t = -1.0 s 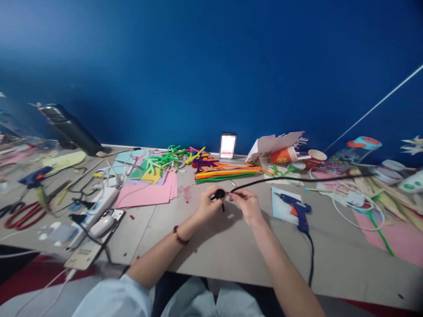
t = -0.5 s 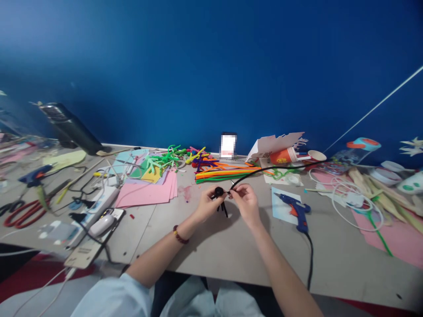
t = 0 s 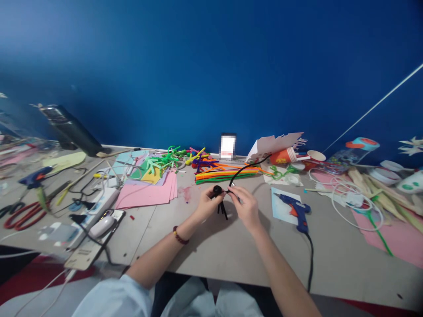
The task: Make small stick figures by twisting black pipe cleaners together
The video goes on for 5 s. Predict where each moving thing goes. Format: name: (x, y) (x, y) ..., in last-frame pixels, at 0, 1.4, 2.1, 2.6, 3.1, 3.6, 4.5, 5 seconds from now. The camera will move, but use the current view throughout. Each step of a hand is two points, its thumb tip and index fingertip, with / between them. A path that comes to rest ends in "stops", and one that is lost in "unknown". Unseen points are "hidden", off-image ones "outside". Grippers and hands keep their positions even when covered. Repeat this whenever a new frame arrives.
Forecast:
long black pipe cleaner: (245, 168) (259, 193) (234, 210) (240, 216) (249, 202) (260, 187) (242, 217) (245, 221)
right hand: (232, 193)/(226, 188) (230, 193)/(227, 192) (227, 195)/(226, 190) (231, 194)/(226, 193) (232, 193)/(231, 196) (236, 195)/(231, 187) (229, 194)/(227, 198) (230, 196)/(226, 192)

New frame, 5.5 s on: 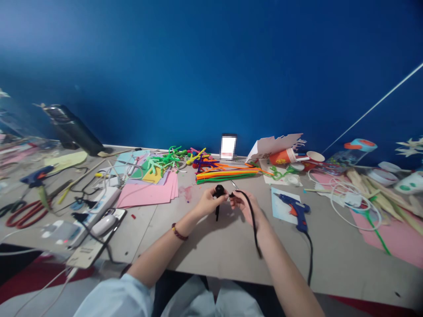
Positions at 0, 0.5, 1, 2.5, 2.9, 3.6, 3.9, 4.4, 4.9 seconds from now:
long black pipe cleaner: (253, 216) (255, 216) (254, 216) (271, 182) (264, 183) (252, 184) (255, 179) (244, 183) (243, 198)
left hand: (230, 196)/(228, 196) (222, 188)/(230, 191) (228, 194)/(225, 196) stops
right hand: (232, 191)/(231, 194) (233, 188)/(232, 190) (232, 192)/(231, 194) (231, 192)/(230, 192) (231, 194)/(227, 187) (231, 192)/(232, 186) (232, 192)/(234, 188) (232, 195)/(227, 190) (232, 193)/(230, 197)

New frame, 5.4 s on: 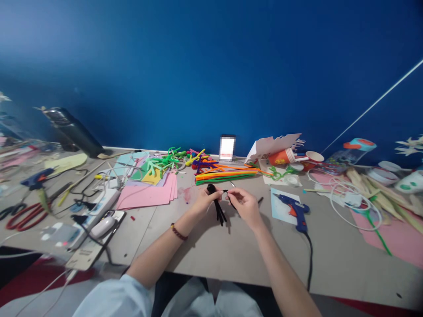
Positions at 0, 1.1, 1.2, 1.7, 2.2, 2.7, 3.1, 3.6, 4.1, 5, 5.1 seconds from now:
long black pipe cleaner: (235, 208) (257, 211) (261, 211) (271, 233) (260, 211) (246, 216) (234, 193) (241, 200) (260, 206) (260, 209) (261, 210)
left hand: (224, 192)/(221, 193) (220, 189)/(219, 189) (222, 190)/(220, 190) (224, 194)/(223, 194) (226, 193)/(223, 193) (229, 199)/(226, 196) (229, 197)/(227, 198) (226, 193)/(223, 194) stops

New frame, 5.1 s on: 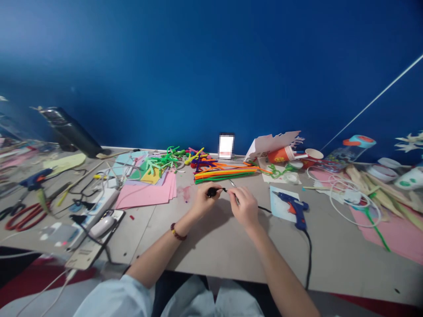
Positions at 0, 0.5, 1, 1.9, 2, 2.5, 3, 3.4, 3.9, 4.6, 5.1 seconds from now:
black pipe cleaner stick figure: (212, 192) (216, 197) (211, 192) (215, 198) (215, 197) (206, 191) (202, 190) (198, 187) (208, 196) (211, 198) (211, 191)
long black pipe cleaner: (260, 208) (262, 213) (259, 217) (260, 208) (261, 208) (234, 172) (230, 168) (229, 166) (236, 173) (235, 172) (238, 179)
small black-handled scissors: hidden hidden (239, 190) (239, 190) (239, 190) (239, 190) (239, 193) (239, 193) (232, 200) (231, 201) (236, 195)
left hand: (222, 190)/(222, 191) (228, 198)/(228, 198) (222, 189)/(220, 189) (230, 200)/(228, 201) (229, 199)/(228, 199) (217, 183)/(214, 190) (212, 179)/(212, 183) (210, 179)/(209, 179) (216, 189)/(219, 187) (218, 192)/(222, 189) (212, 189)/(217, 184)
right hand: (231, 193)/(227, 195) (234, 189)/(231, 192) (226, 195)/(226, 204) (234, 189)/(231, 193) (234, 188)/(231, 193) (240, 189)/(236, 187) (244, 198)/(246, 198) (238, 199)/(243, 198) (226, 204)/(233, 201) (225, 204)/(231, 207) (233, 200)/(236, 202)

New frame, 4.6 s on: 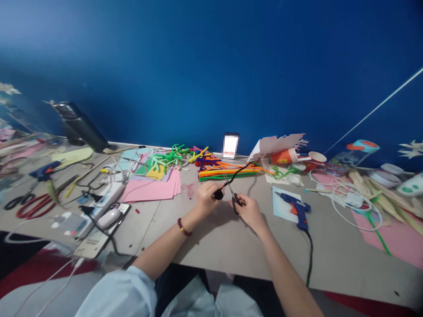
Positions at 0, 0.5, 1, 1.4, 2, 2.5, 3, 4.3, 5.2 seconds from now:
black pipe cleaner stick figure: (218, 194) (217, 188) (214, 184) (216, 188) (196, 187) stops
small black-handled scissors: (235, 199) (240, 193) (245, 204) (244, 207) stops
left hand: (222, 189)/(226, 187) (216, 186)/(221, 182) (214, 187)/(217, 175) (219, 191)/(220, 179) (219, 191)/(223, 185) (227, 196)/(230, 191) (233, 206)/(238, 203) (235, 207)/(245, 201) (227, 188)/(229, 189)
right hand: (229, 201)/(235, 205) (236, 198)/(239, 201) (249, 207)/(248, 207) (255, 212)/(248, 206) (218, 206)/(218, 207) (244, 193)/(241, 195) (233, 193)/(233, 197) (294, 175)/(288, 170) (243, 189)/(241, 184)

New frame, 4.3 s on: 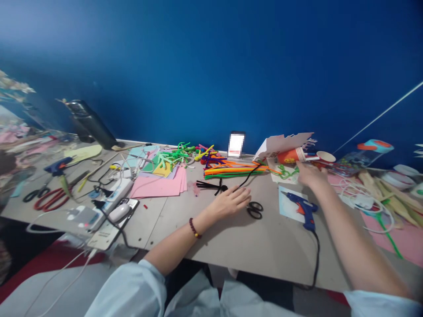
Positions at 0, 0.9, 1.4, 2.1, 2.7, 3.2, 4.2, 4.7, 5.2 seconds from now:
black pipe cleaner stick figure: (213, 186) (213, 186) (213, 186) (213, 186) (213, 186) (213, 186) (224, 187) (242, 190) (240, 196)
left hand: (241, 205)/(251, 199) (234, 186)/(235, 188) (226, 178)/(238, 172) (215, 172)/(237, 170) (219, 175)/(239, 174) (214, 173)/(235, 171) (222, 189)/(226, 189) (234, 182)/(232, 178) (232, 189)/(230, 184)
right hand: (301, 175)/(294, 170) (250, 187)/(248, 182) (238, 195)/(238, 186) (260, 187)/(257, 188) (258, 189)/(256, 191) (315, 170)/(319, 173) (237, 202)/(233, 197) (247, 182)/(243, 181) (234, 190)/(233, 187)

